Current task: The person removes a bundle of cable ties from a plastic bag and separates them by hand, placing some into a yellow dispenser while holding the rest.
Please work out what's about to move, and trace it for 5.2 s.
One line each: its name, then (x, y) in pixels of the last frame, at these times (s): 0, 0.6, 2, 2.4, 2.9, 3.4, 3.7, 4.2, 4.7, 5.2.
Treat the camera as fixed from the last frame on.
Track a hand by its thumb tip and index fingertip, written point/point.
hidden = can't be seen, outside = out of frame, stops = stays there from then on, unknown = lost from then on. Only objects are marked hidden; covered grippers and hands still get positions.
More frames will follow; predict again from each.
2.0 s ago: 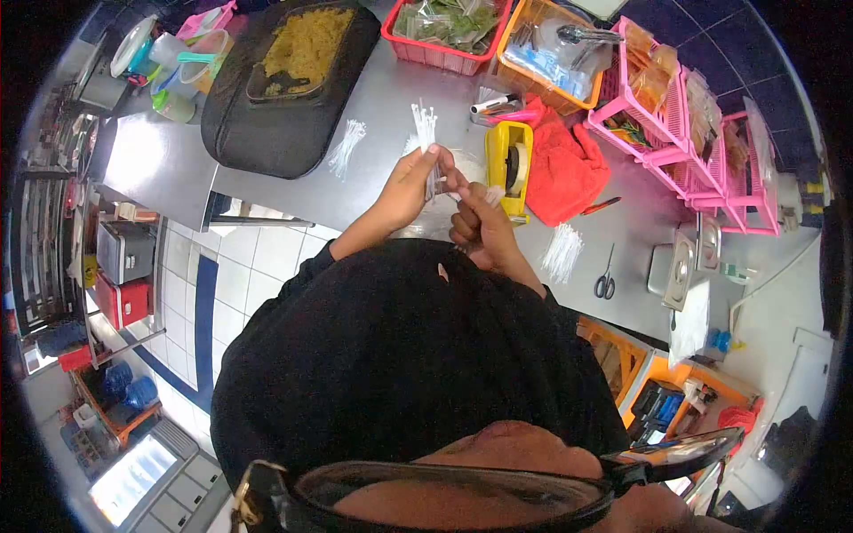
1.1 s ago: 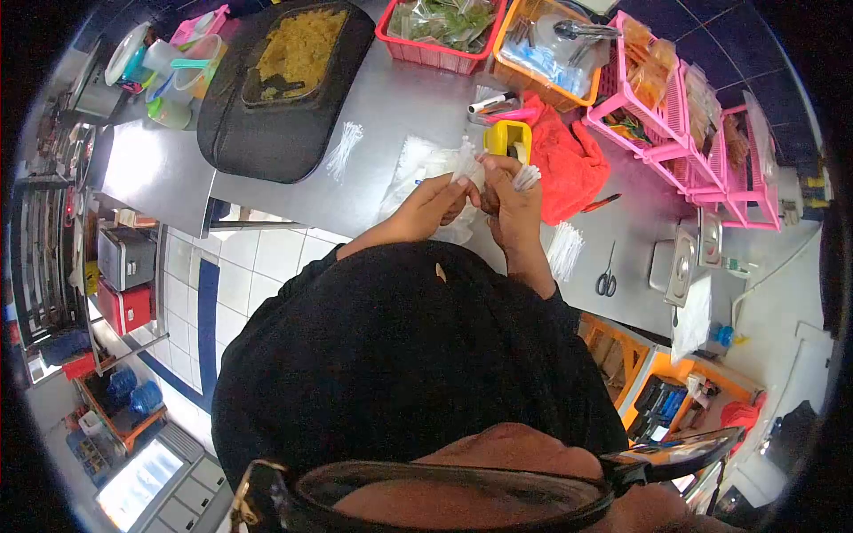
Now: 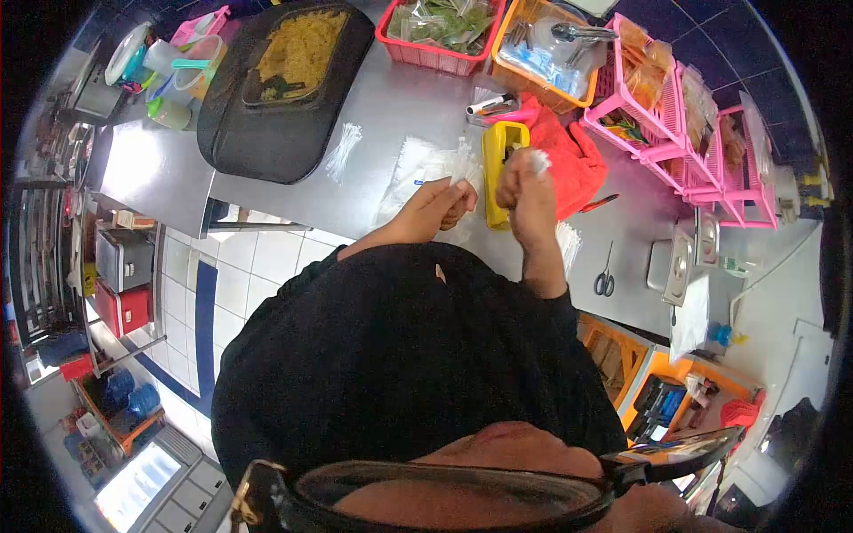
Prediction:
bunch of white cable ties: (461, 165) (457, 171) (459, 196) (463, 197) (465, 191) (464, 183) (463, 171) stops
bunch of white plastic sleeves: (538, 164) (551, 166) (527, 178) (537, 178) (552, 181) (541, 164) (511, 180) (522, 181) (513, 176) (547, 163)
left hand: (464, 182)/(469, 209) (461, 180)/(474, 209) (474, 214)/(452, 229) (474, 208)/(458, 227) (472, 202)/(462, 222) (467, 193)/(453, 215) (461, 186)/(458, 212) (460, 181)/(460, 208) (461, 185)/(457, 208) (462, 186)/(454, 211)
right hand: (526, 155)/(516, 168) (544, 152)/(528, 162) (484, 187)/(486, 185) (491, 176)/(489, 175) (510, 171)/(505, 165) (525, 150)/(518, 163) (472, 177)/(474, 176) (484, 167)/(482, 168) (487, 165)/(477, 167) (535, 147)/(525, 175)

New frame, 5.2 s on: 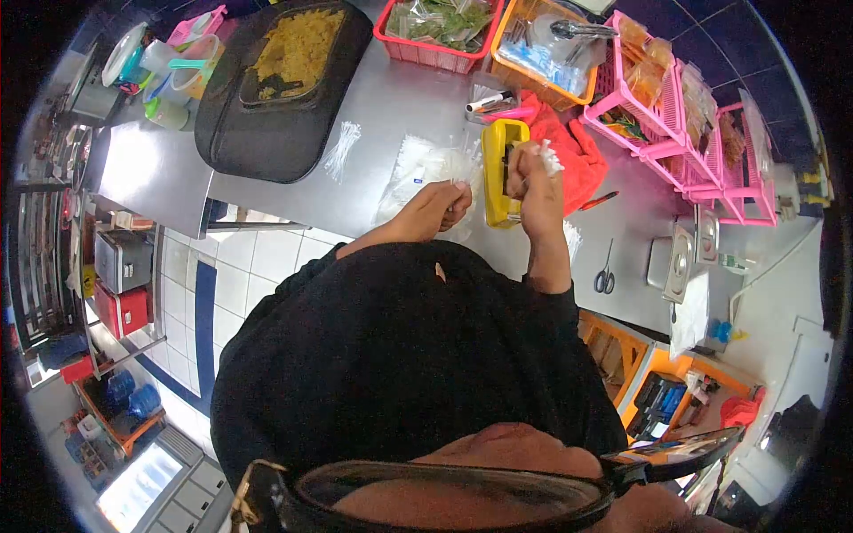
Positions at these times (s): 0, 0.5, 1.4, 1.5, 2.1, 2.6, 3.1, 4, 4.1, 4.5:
bunch of white cable ties: (458, 168) (465, 172) (454, 163) (454, 161) (450, 159) (449, 157) (442, 154) (451, 162) (455, 168) (457, 169)
bunch of white plastic sleeves: (548, 161) (528, 171) (572, 160) (561, 162) (521, 180) (531, 177) (546, 171) (545, 165) (522, 169) (517, 180)
left hand: (462, 184)/(454, 210) (466, 188)/(458, 214) (460, 183)/(455, 210) (458, 180)/(455, 208) (460, 177)/(470, 201) (458, 176)/(463, 196) (453, 172)/(465, 193) (457, 181)/(465, 211) (461, 186)/(461, 218) (464, 185)/(465, 221)
right hand: (536, 146)/(525, 174) (488, 168)/(487, 169) (563, 148)/(549, 163) (552, 150)/(539, 169) (481, 173)/(479, 175) (493, 164)/(490, 170) (533, 154)/(522, 180) (533, 154)/(519, 178) (504, 162)/(498, 181) (485, 172)/(481, 179)

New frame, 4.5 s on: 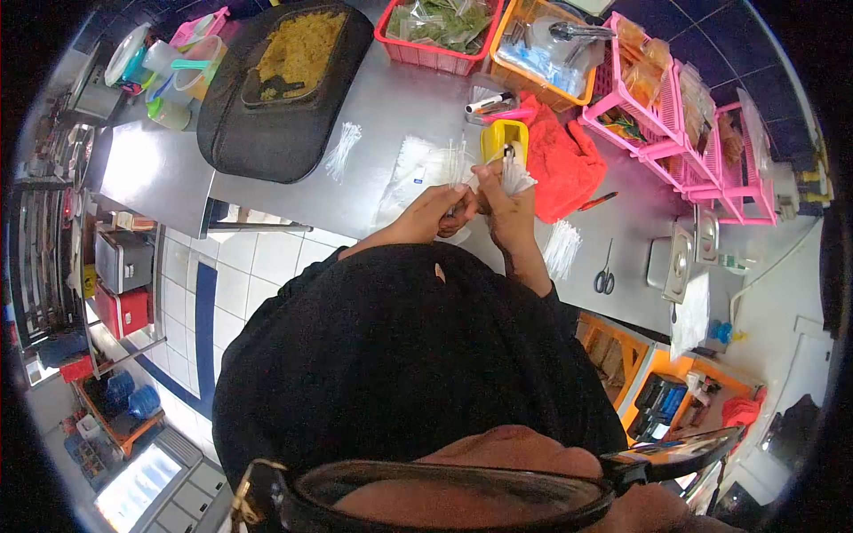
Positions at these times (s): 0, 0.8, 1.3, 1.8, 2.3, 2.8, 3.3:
bunch of white cable ties: (456, 167) (401, 140) (395, 137) (398, 142) (434, 149) (449, 156) (443, 154)
bunch of white plastic sleeves: (516, 177) (488, 182) (493, 175) (443, 199) (498, 167) (503, 172) (514, 169)
left hand: (463, 182)/(464, 218) (414, 146)/(436, 156) (408, 145)/(422, 158) (411, 150)/(424, 160) (438, 164)/(447, 191) (455, 175)/(463, 203) (449, 171)/(459, 196)
right hand: (483, 170)/(480, 177) (470, 172)/(474, 182) (476, 172)/(474, 172) (427, 199)/(428, 199) (482, 164)/(470, 172) (467, 170)/(464, 167) (493, 158)/(486, 172)

